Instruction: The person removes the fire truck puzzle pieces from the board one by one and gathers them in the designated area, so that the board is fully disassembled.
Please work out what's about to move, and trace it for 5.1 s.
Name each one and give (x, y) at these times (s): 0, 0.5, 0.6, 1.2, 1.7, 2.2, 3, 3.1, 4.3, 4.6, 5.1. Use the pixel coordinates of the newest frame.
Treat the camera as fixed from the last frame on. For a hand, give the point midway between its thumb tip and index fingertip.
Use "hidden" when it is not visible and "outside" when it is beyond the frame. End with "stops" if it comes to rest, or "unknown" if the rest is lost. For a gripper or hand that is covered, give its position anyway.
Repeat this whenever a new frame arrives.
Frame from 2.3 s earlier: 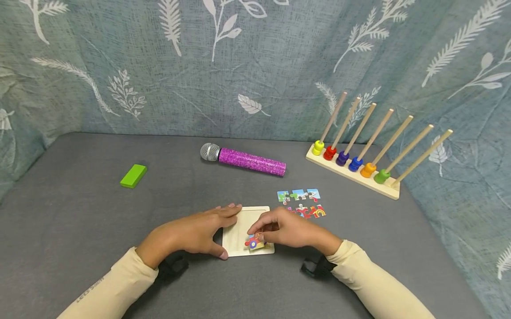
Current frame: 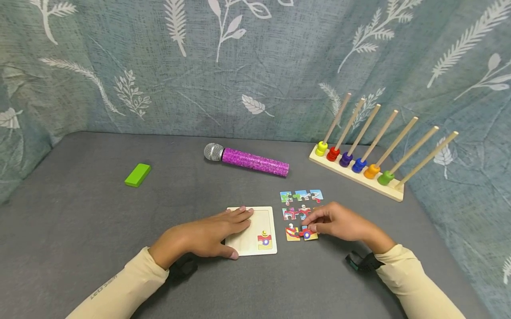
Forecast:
right hand: (295, 226) (296, 224) (297, 223) (289, 218) (275, 221) (262, 224) (256, 226) (256, 227) (252, 234) (254, 232) (261, 230)

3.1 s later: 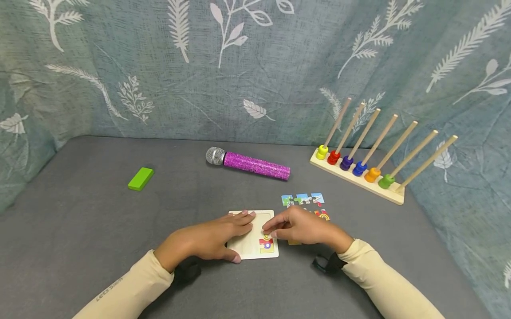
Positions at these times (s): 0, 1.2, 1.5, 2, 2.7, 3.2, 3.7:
fire truck corner puzzle piece with wheel and yellow tab: (267, 243) (267, 244) (268, 243) (275, 239) (294, 233) (308, 229) (318, 227)
right hand: (257, 230) (254, 237) (255, 235) (263, 233) (279, 224) (293, 220) (304, 218)

